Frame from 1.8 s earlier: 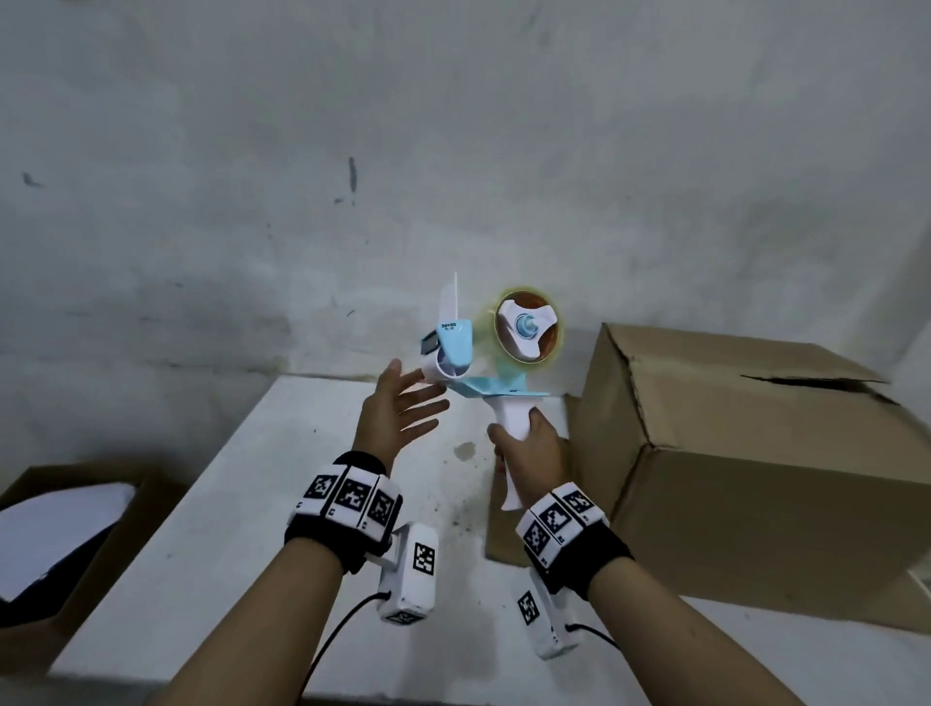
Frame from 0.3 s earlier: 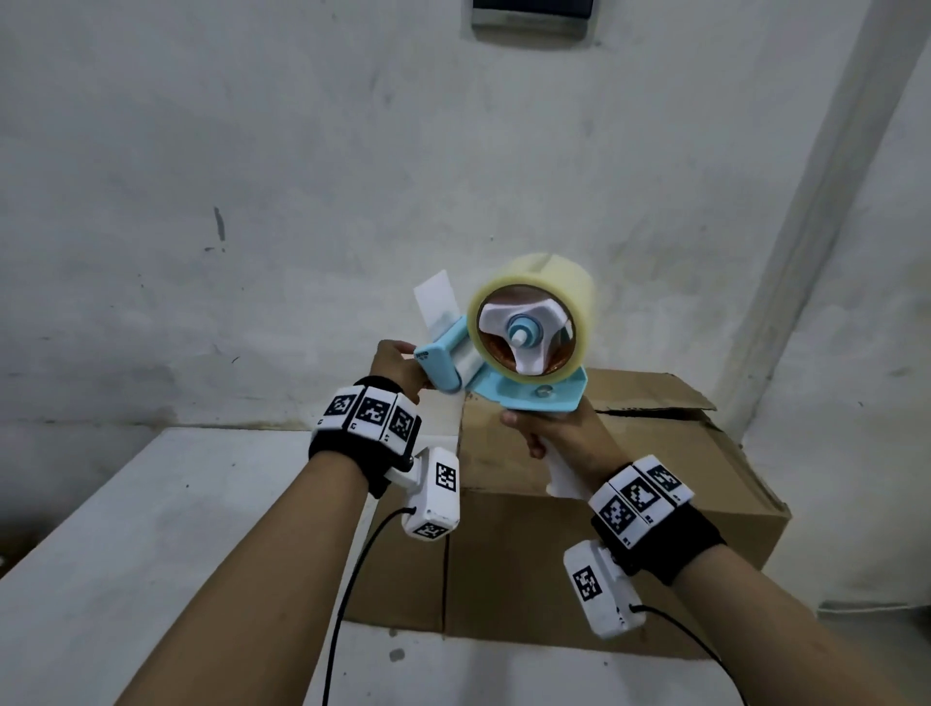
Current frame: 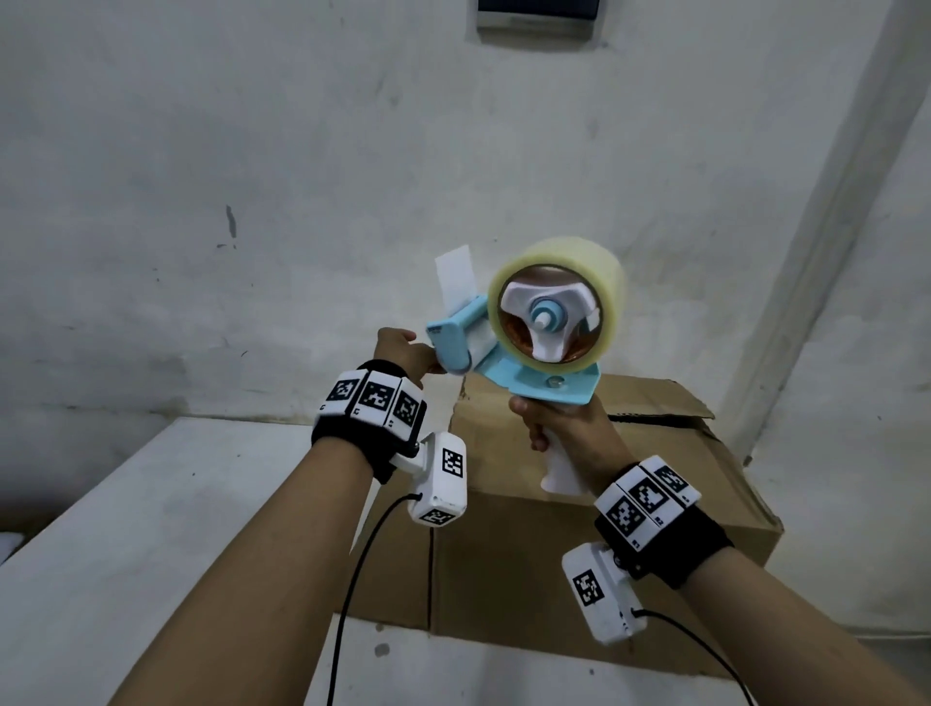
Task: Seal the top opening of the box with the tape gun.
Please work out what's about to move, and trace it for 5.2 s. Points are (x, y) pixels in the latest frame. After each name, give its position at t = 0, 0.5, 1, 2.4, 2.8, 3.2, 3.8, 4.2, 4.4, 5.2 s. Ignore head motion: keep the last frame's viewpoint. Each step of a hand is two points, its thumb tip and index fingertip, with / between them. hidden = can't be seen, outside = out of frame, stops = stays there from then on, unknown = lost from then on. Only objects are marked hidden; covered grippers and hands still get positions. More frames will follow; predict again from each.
blue and white tape gun with clear tape roll: (541, 360) (574, 312) (564, 344) (540, 371) (535, 380) (533, 382) (536, 381) (548, 374) (583, 374) (589, 269)
left hand: (434, 358)/(409, 340) (422, 353)/(388, 342) (460, 380)/(444, 367) (450, 404)/(438, 393) (453, 407)/(455, 406) (431, 413)/(430, 408) (486, 422)/(475, 391) (483, 424)/(474, 395) (483, 423)/(473, 399) (492, 325)/(505, 349)
right hand: (511, 407)/(528, 405) (557, 364)/(576, 355) (567, 375)/(579, 373) (558, 395)/(561, 389) (557, 401)/(561, 398) (557, 403)/(559, 397) (555, 406)/(568, 401) (570, 401)/(583, 396) (611, 402)/(629, 400) (615, 296)/(595, 304)

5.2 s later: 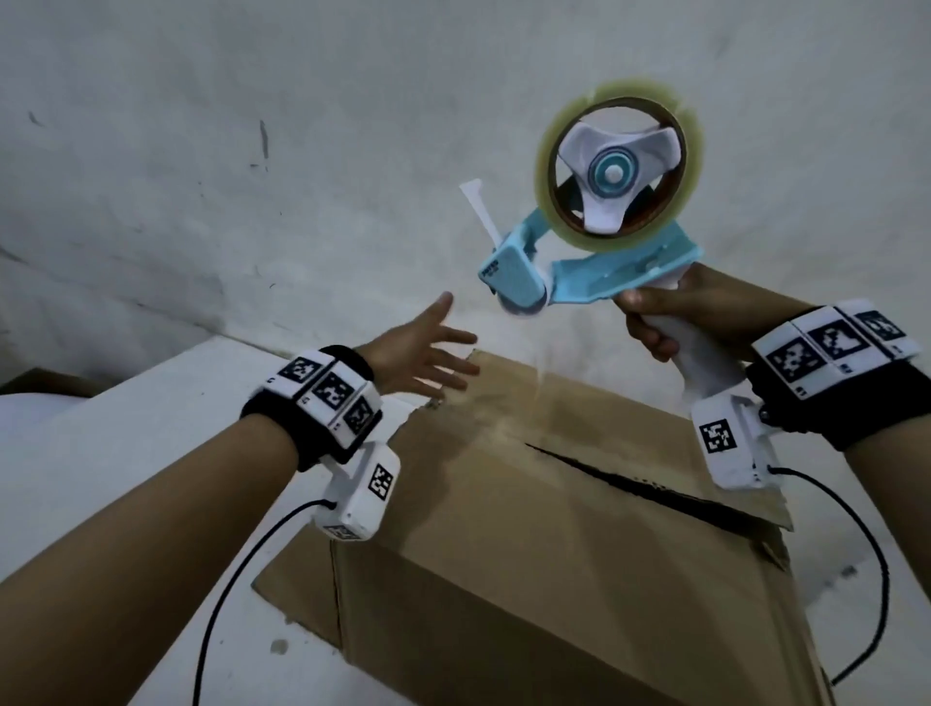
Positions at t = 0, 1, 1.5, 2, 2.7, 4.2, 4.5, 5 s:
blue and white tape gun with clear tape roll: (604, 250) (565, 285) (532, 357) (535, 347) (517, 387) (527, 379) (553, 382) (645, 413)
left hand: (462, 308)/(486, 344) (421, 360)/(426, 353) (414, 390)/(410, 377) (407, 377)/(406, 363) (426, 407)/(427, 405) (453, 396)/(453, 417) (467, 390)/(452, 421) (473, 391)/(454, 420)
right hand: (625, 302)/(613, 308) (574, 332)/(572, 338) (545, 398)/(564, 404) (544, 394)/(564, 404) (531, 426)/(545, 426) (542, 420)/(565, 430) (575, 427)/(600, 434) (686, 476)/(710, 488)

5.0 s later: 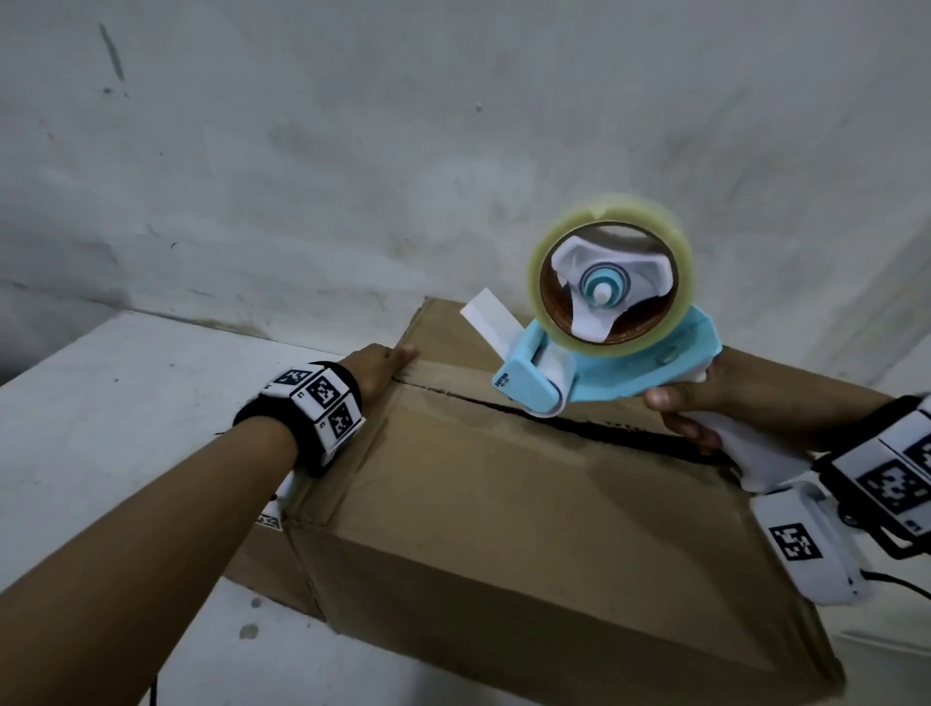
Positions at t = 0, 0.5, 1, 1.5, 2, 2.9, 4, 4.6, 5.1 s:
blue and white tape gun with clear tape roll: (604, 351) (682, 395) (695, 386) (693, 390) (660, 399) (856, 442) (900, 511) (875, 517) (886, 511)
left hand: (417, 343)/(402, 377) (420, 346)/(401, 366) (458, 419)/(431, 369) (588, 474)/(546, 399) (606, 502)/(554, 410) (692, 538)/(549, 418) (861, 547)/(703, 434) (858, 611)/(818, 506) (798, 529)/(785, 449)
right hand: (654, 418)/(677, 424) (734, 463)/(748, 452) (747, 454)/(714, 437) (715, 441)/(729, 447) (685, 441)/(717, 448) (889, 497)/(911, 497) (882, 570)/(920, 588) (900, 581)/(829, 566) (843, 570)/(856, 582)

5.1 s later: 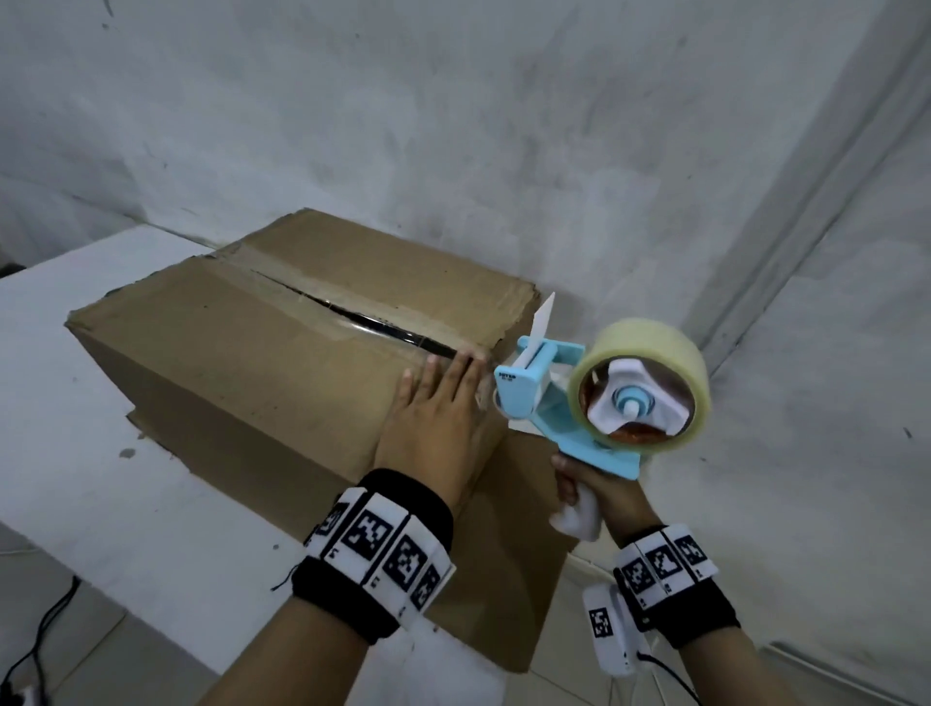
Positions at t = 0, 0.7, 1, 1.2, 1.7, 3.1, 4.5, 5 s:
blue and white tape gun with clear tape roll: (604, 424) (599, 435) (573, 438) (590, 541) (626, 435) (538, 298) (545, 315) (546, 284)
left hand: (471, 406)/(483, 337) (481, 422)/(506, 363) (469, 415)/(496, 365) (465, 407)/(489, 355) (477, 480)/(485, 411) (410, 342)/(441, 313) (417, 410)/(446, 360) (310, 337)/(326, 302)
right hand: (540, 467)/(560, 484) (601, 487)/(622, 492) (592, 506)/(599, 504) (596, 594)/(609, 611) (598, 493)/(610, 506) (469, 340)/(530, 344) (474, 345)/(527, 351) (474, 345)/(536, 337)

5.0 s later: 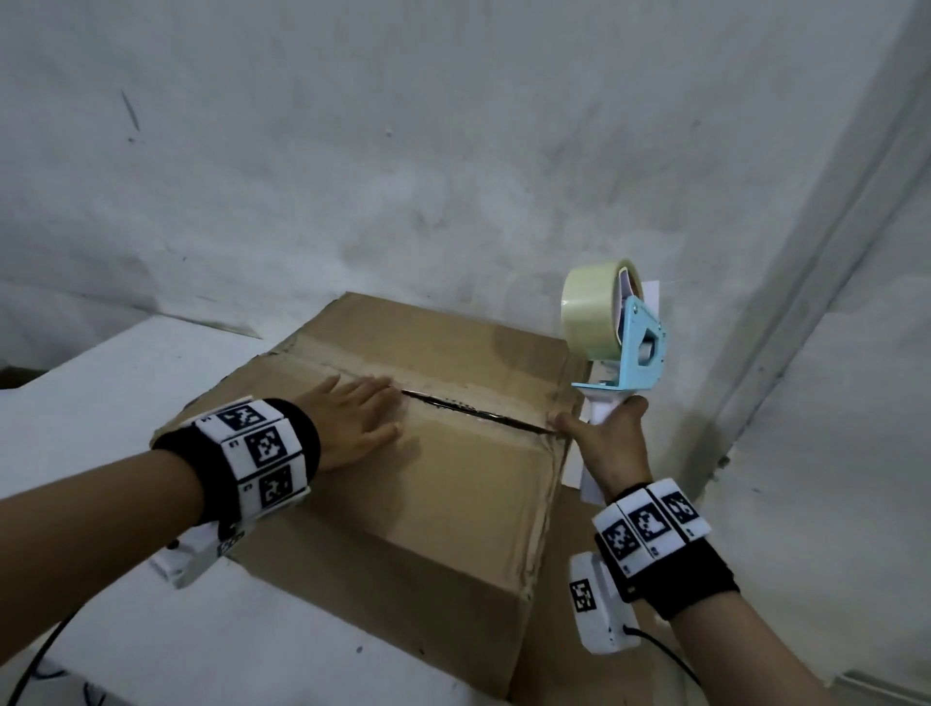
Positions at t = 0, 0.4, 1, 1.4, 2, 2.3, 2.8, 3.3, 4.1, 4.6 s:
blue and white tape gun with clear tape roll: (614, 346) (522, 289) (415, 307) (429, 304) (638, 427) (688, 614) outside (276, 654) (505, 538) (606, 417)
left hand: (403, 426)/(404, 387) (421, 418)/(427, 394) (277, 357)/(291, 341) (310, 346)/(325, 322) (494, 329)/(527, 365) (488, 442)/(533, 483) (399, 532)/(404, 559) (340, 422)/(312, 443) (536, 267)/(522, 281) (585, 341)/(586, 341)
right hand: (554, 412)/(608, 397) (507, 372)/(547, 346) (431, 356)/(456, 330) (446, 365)/(460, 353) (549, 497)/(583, 535) (537, 705)/outside outside (211, 693)/outside (416, 564)/(378, 632) (517, 481)/(527, 500)

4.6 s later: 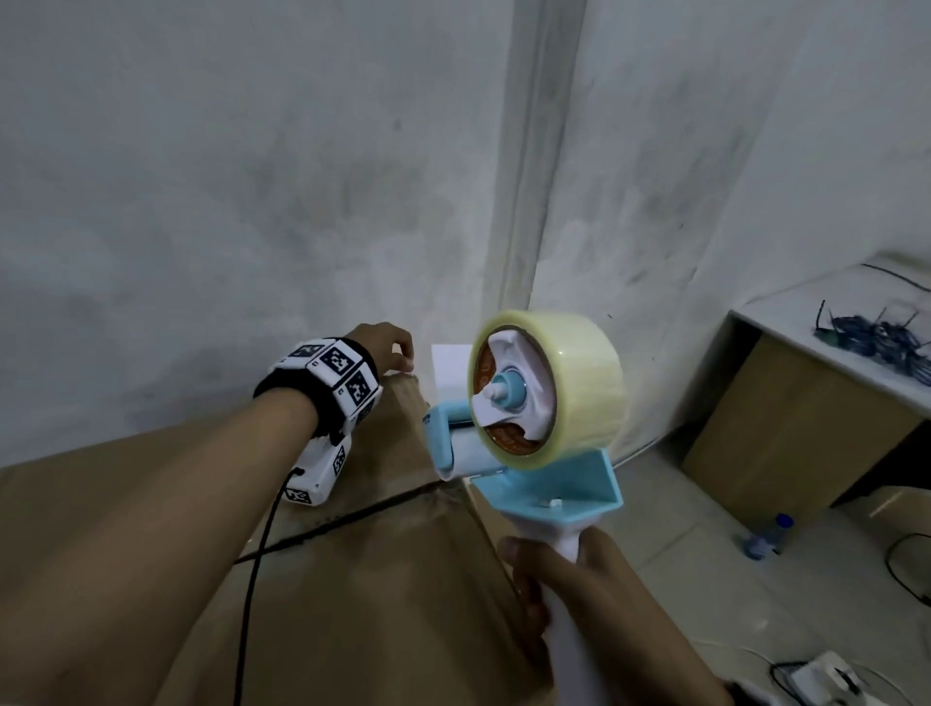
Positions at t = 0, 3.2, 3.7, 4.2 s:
blue and white tape gun with clear tape roll: (538, 444) (579, 495) (601, 544) (593, 545)
left hand: (409, 364)/(406, 362) (431, 395)/(441, 374) (430, 395)/(431, 393) (415, 419)/(450, 428)
right hand: (507, 562)/(523, 569) (521, 547)/(519, 539) (544, 702)/(557, 687) (544, 638)/(553, 666)

